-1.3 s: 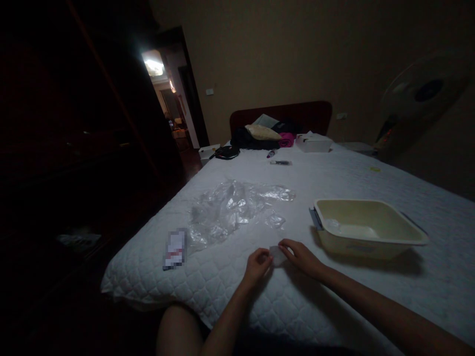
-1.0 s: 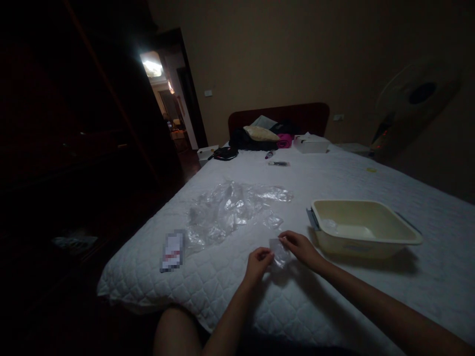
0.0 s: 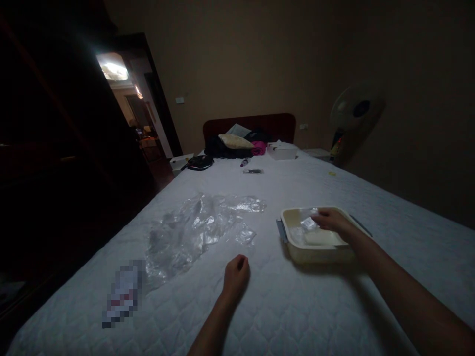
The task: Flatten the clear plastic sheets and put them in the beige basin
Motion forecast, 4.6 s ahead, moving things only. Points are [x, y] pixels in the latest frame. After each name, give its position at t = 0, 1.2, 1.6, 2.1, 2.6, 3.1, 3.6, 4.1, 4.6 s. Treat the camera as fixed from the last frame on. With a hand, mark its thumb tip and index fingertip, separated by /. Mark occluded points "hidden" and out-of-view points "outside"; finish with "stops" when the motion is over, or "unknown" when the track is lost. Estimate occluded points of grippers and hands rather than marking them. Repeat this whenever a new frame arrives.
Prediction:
folded clear plastic glove: [310, 222] [296, 236] stops
clear plastic glove: [244, 235] [244, 235] [244, 235] [244, 235] [253, 243] [253, 252] [243, 251] [237, 258] [240, 268]
left hand: [248, 260]/[249, 265] [249, 266]/[253, 270] [249, 267]/[252, 271] [246, 271]/[249, 276] [236, 272]/[240, 275] [238, 272]/[239, 276] [237, 262]/[243, 261] [229, 270]/[232, 268] [227, 268]/[233, 265]
right hand: [311, 216]/[313, 218] [299, 238]/[294, 234] [289, 229]/[288, 230] [253, 232]/[248, 228] [252, 257]/[249, 255] [254, 260]/[257, 263] [250, 256]/[252, 255] [257, 258]/[259, 261] [247, 263]/[252, 251]

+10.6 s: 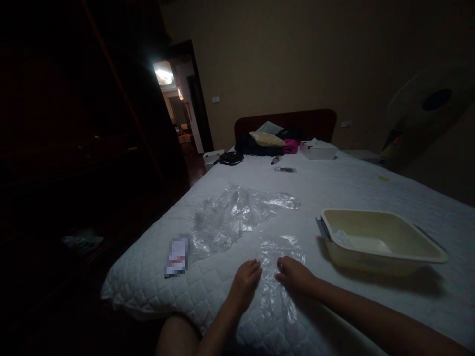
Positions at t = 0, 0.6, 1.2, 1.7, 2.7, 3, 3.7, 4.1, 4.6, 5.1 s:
left hand: [259, 277]/[265, 270] [258, 276]/[264, 269] [261, 279]/[266, 273] [261, 281]/[266, 272] [262, 283]/[267, 277] [262, 282]/[268, 277] [263, 284]/[270, 278] [262, 284]/[270, 275] [272, 290]/[278, 284] [272, 291]/[278, 285]
right hand: [279, 276]/[278, 269] [278, 275]/[276, 272] [279, 257]/[274, 254] [268, 308]/[262, 301] [274, 274]/[272, 277] [279, 266]/[276, 265] [285, 260]/[279, 252] [295, 331]/[291, 321] [291, 290]/[289, 293] [282, 263]/[279, 257]

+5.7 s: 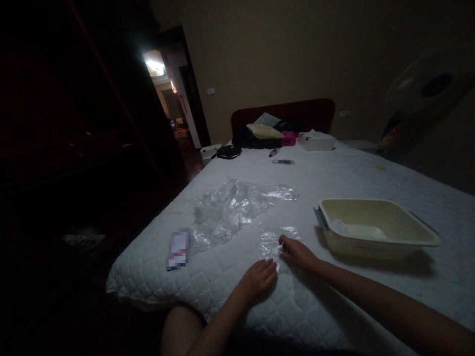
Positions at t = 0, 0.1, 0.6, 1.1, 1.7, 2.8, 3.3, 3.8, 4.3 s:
left hand: [273, 278]/[278, 274] [273, 279]/[279, 273] [274, 276]/[280, 267] [284, 288]/[292, 272] [285, 289]/[292, 272] unknown
right hand: [282, 254]/[279, 246] [281, 251]/[280, 245] [308, 299]/[305, 293] [314, 292]/[307, 293] [306, 265]/[298, 257] [301, 271]/[303, 266] [297, 260]/[297, 259] [297, 255]/[296, 255] [308, 291]/[294, 273]

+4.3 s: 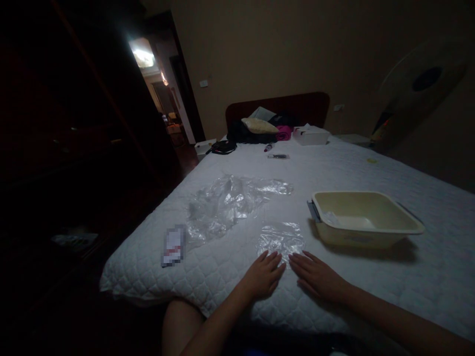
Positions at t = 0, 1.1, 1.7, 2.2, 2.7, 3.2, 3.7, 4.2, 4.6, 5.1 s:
right hand: [300, 281]/[288, 265] [304, 290]/[290, 259] [288, 277]/[275, 252] [288, 279]/[275, 252] [286, 274]/[274, 252] [285, 275]/[273, 248] [283, 271]/[273, 251] [285, 253]/[278, 239] [307, 244]/[307, 247] [302, 250]/[300, 246]

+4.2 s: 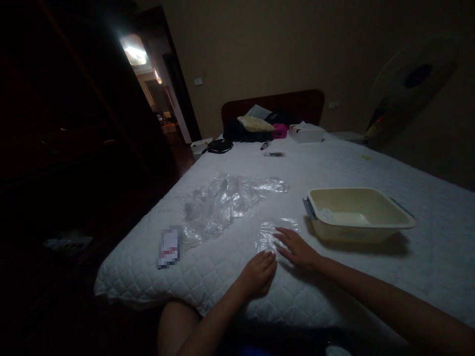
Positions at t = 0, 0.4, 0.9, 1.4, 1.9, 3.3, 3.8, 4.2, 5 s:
left hand: [271, 277]/[280, 264] [273, 277]/[280, 261] [273, 277]/[280, 259] [258, 253]/[261, 243] [259, 225]/[257, 229] [262, 228]/[259, 227] [258, 228]/[259, 227] [260, 233]/[261, 234] [256, 241]/[253, 244]
right hand: [281, 251]/[274, 237] [302, 242]/[303, 244] [297, 247]/[296, 243] [304, 236]/[301, 235] [299, 228]/[298, 230] [295, 229]/[294, 229] [298, 228]/[296, 227] [292, 230]/[289, 232] [296, 238]/[303, 246]

